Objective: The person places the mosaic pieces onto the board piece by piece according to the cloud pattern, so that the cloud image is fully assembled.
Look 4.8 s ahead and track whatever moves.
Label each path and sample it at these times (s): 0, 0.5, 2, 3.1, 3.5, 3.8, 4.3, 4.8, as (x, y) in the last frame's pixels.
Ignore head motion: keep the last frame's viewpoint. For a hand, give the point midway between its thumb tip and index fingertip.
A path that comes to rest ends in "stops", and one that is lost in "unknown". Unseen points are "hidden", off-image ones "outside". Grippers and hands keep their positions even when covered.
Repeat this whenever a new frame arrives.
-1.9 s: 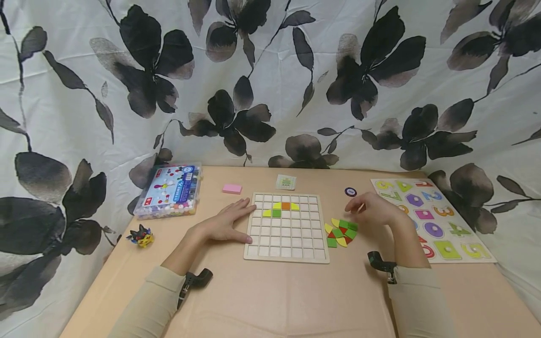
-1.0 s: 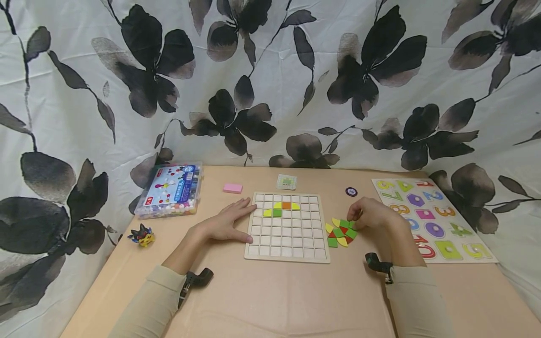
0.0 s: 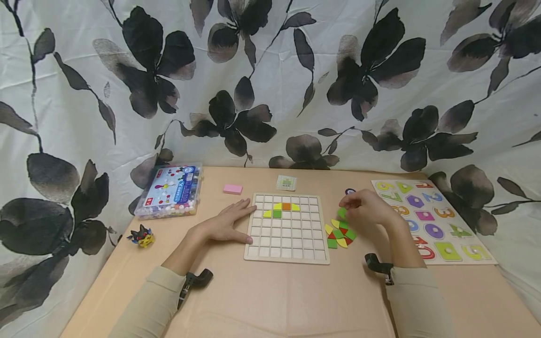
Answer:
green square tile: (342, 213) (325, 205) (287, 208) (286, 214) stops
right hand: (344, 211) (325, 207) (287, 210) (286, 215) (288, 209) (294, 204) (315, 200) (337, 205)

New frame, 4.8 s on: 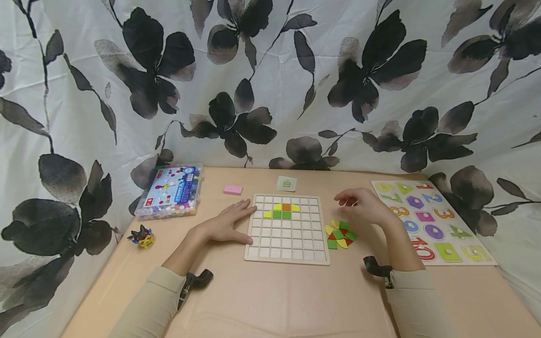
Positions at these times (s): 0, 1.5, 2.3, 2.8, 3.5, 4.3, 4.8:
green square tile: (344, 225) (343, 226) (335, 215) (324, 206) (307, 206) (296, 214) (296, 215)
right hand: (337, 207) (341, 227) (336, 212) (324, 208) (307, 206) (294, 215) (295, 217)

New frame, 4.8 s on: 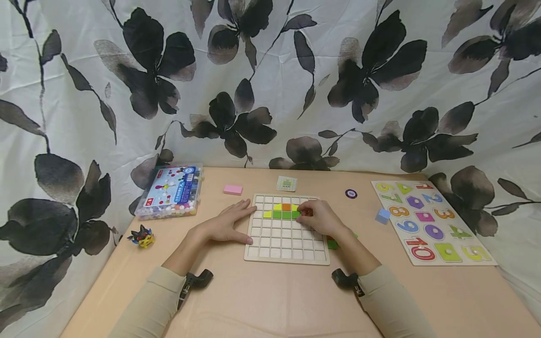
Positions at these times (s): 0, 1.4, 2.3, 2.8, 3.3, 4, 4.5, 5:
yellow quarter-circle tile: (335, 224) (335, 224) (335, 224) (334, 223) (335, 223) (333, 215) (321, 208) (309, 211)
right hand: (295, 217) (309, 204) (332, 219) (332, 225) (332, 226) (332, 216) (319, 209) (308, 211)

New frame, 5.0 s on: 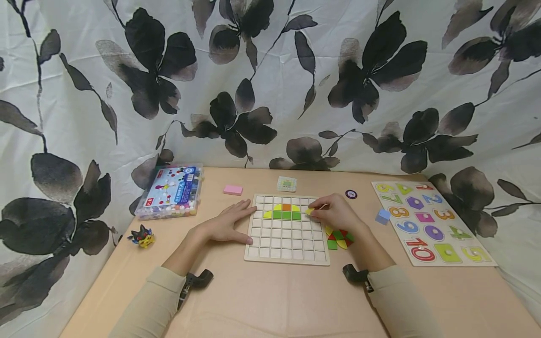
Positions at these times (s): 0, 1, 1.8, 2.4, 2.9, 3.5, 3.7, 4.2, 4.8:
right hand: (308, 211) (304, 218) (303, 220) (305, 212) (315, 204) (328, 209) (327, 215) (327, 227) (326, 231)

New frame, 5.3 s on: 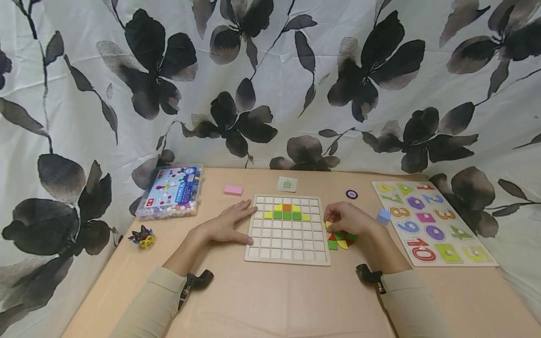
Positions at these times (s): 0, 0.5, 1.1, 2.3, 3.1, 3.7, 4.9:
yellow quarter-circle tile: (328, 224) (320, 205) (295, 207) (268, 221) stops
right hand: (326, 227) (317, 207) (294, 207) (266, 223) (266, 225) (265, 225) (297, 209)

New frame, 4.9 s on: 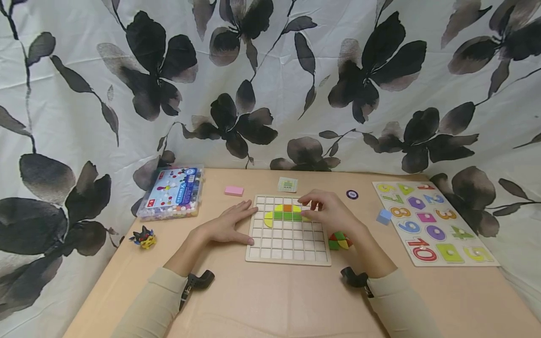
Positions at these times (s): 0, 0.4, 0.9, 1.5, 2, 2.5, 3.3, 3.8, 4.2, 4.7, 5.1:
green square tile: (339, 236) (339, 236) (339, 236) (338, 235) (336, 230) (334, 226) (329, 213) (317, 207) (304, 207) (288, 211) (277, 221)
right hand: (298, 210) (319, 209) (331, 218) (338, 236) (334, 232) (332, 225) (330, 211) (318, 208) (305, 210) (288, 215) (277, 223)

